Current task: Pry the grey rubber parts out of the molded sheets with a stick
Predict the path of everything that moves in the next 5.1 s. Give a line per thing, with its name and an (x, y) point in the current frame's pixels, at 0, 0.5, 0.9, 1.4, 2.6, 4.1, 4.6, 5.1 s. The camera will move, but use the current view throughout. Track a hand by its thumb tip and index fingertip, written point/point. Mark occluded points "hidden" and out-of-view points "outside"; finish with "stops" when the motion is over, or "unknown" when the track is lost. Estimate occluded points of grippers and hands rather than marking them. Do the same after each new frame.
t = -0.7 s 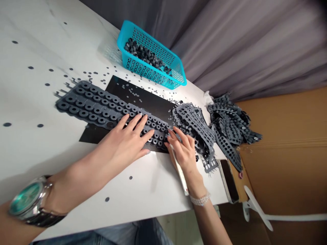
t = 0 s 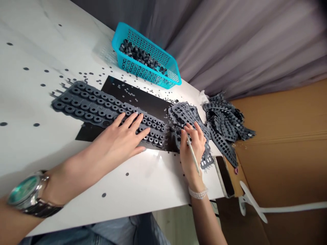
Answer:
white prying stick: (193, 154) (220, 157) (204, 148) (198, 156) (211, 148) (185, 142) (213, 140) (202, 145)
grey molded rubber sheet: (109, 113) (110, 113) (127, 117) (132, 117) (133, 129) (130, 122) (133, 124) (118, 114)
left hand: (141, 143)/(148, 129) (161, 125)/(160, 120) (167, 123)/(162, 120) (170, 123)/(165, 121) (168, 117)/(165, 114) unknown
right hand: (185, 132)/(183, 130) (205, 120)/(199, 118) (195, 121)/(183, 121) (175, 127)/(171, 129) (177, 127)/(174, 137) (177, 125)/(174, 130) (211, 119)/(189, 118) (194, 126)/(184, 129)

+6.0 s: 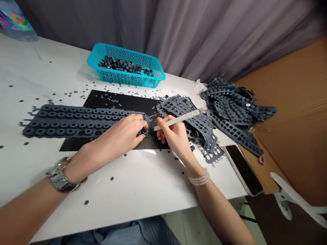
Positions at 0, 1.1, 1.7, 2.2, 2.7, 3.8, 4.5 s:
white prying stick: (180, 119) (172, 120) (191, 112) (171, 123) (170, 125) (170, 126) (166, 126)
grey molded rubber sheet: (88, 122) (92, 122) (82, 120) (82, 120) (89, 123) (87, 123) (86, 124)
left hand: (144, 133)/(147, 131) (145, 128)/(145, 133) (134, 109)/(136, 109) (134, 114)/(135, 120) (137, 134)/(142, 135) (139, 132)/(142, 134) (136, 126)/(137, 127)
right hand: (158, 118)/(162, 129) (152, 123)/(155, 133) (166, 103)/(168, 113) (148, 122)/(151, 132) (149, 124)/(151, 133) (148, 124)/(150, 134) (145, 126)/(148, 135)

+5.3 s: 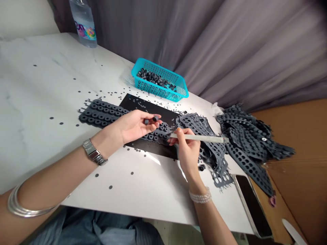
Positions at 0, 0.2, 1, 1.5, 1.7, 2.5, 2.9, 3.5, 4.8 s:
white prying stick: (199, 138) (197, 133) (185, 137) (182, 138) (189, 138) (193, 135) (181, 136) (179, 137) (192, 134)
grey molded rubber sheet: (120, 119) (120, 119) (121, 120) (121, 118) (123, 122) (123, 122) (123, 120) (123, 120) (130, 125)
small grey rubber ring: (155, 119) (146, 118) hidden hidden hidden hidden hidden hidden hidden
small grey rubber ring: hidden hidden hidden (159, 132) (153, 116) (142, 117) hidden hidden hidden
left hand: (154, 117)/(157, 114) (153, 111)/(150, 113) (154, 137)/(154, 140) (156, 128)/(156, 129) (154, 117)/(152, 118) (147, 114)/(154, 109) (148, 133)/(154, 135) (149, 136)/(150, 140) unknown
right hand: (179, 128)/(177, 136) (175, 126)/(174, 134) (166, 133)/(166, 141) (164, 133)/(165, 142) (170, 130)/(168, 139) (174, 126)/(171, 133) (163, 131)/(163, 140) (160, 131)/(162, 141) (175, 125)/(173, 134)

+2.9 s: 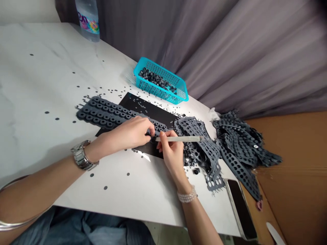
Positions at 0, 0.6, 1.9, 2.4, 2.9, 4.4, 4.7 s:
white prying stick: (180, 139) (177, 140) (190, 137) (179, 137) (174, 137) (174, 138) (170, 138)
grey molded rubber sheet: (122, 119) (122, 119) (129, 125) (124, 121) (123, 117) (123, 118) (125, 120)
left hand: (147, 134)/(153, 136) (147, 137)/(148, 141) unknown
right hand: (162, 133)/(162, 142) (159, 133)/(160, 143) (175, 128)/(172, 137) (162, 131)/(160, 139) (156, 131)/(155, 140) (155, 131)/(155, 142) (153, 132)/(153, 141)

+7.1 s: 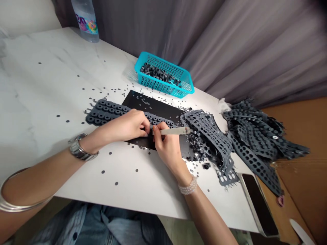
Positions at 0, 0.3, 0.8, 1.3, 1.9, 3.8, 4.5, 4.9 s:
white prying stick: (173, 131) (176, 130) (176, 130) (174, 131) (198, 125) (199, 126) (194, 126) (194, 126)
grey molded rubber sheet: (128, 116) (128, 117) (128, 117) (133, 123) (133, 124) (133, 124) (134, 118) (134, 119)
small grey rubber ring: hidden hidden hidden (149, 130) (151, 109) hidden hidden hidden
left hand: (147, 132)/(147, 136) (144, 132)/(145, 135) (145, 132)/(144, 136) (147, 129)/(146, 129) (149, 110)/(152, 108) unknown
right hand: (155, 127)/(156, 136) (156, 126)/(157, 136) (154, 127)/(156, 137) (154, 127)/(156, 137) (179, 116)/(176, 124) (180, 116)/(176, 125) (172, 117)/(170, 126) (172, 117)/(169, 126)

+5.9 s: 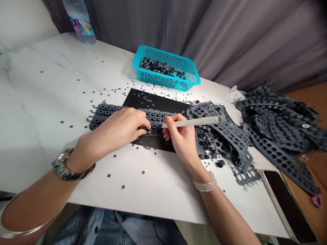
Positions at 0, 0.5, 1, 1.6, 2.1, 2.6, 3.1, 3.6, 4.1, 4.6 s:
white prying stick: (193, 122) (192, 122) (184, 123) (181, 125) (182, 124) (198, 116) (176, 121) (174, 124) (178, 120) (187, 117)
small grey rubber ring: hidden hidden hidden hidden (139, 112) (124, 95) hidden hidden hidden hidden
small grey rubber ring: hidden hidden hidden hidden hidden hidden hidden hidden (141, 109) (136, 104)
left hand: (146, 130)/(151, 131) (144, 128)/(149, 128) (148, 131)/(153, 129) (147, 131)/(143, 135) (139, 111)/(139, 111) (127, 92)/(124, 92) (142, 129)/(145, 132) (145, 130)/(145, 134) (139, 108)/(140, 112) (134, 102)/(138, 99)
right hand: (168, 117)/(167, 127) (166, 118)/(166, 128) (160, 121)/(161, 131) (157, 123)/(158, 133) (160, 120)/(161, 131) (174, 111)/(173, 121) (153, 121)/(155, 130) (150, 123)/(152, 132) (155, 117)/(157, 128) (165, 112)/(165, 122)

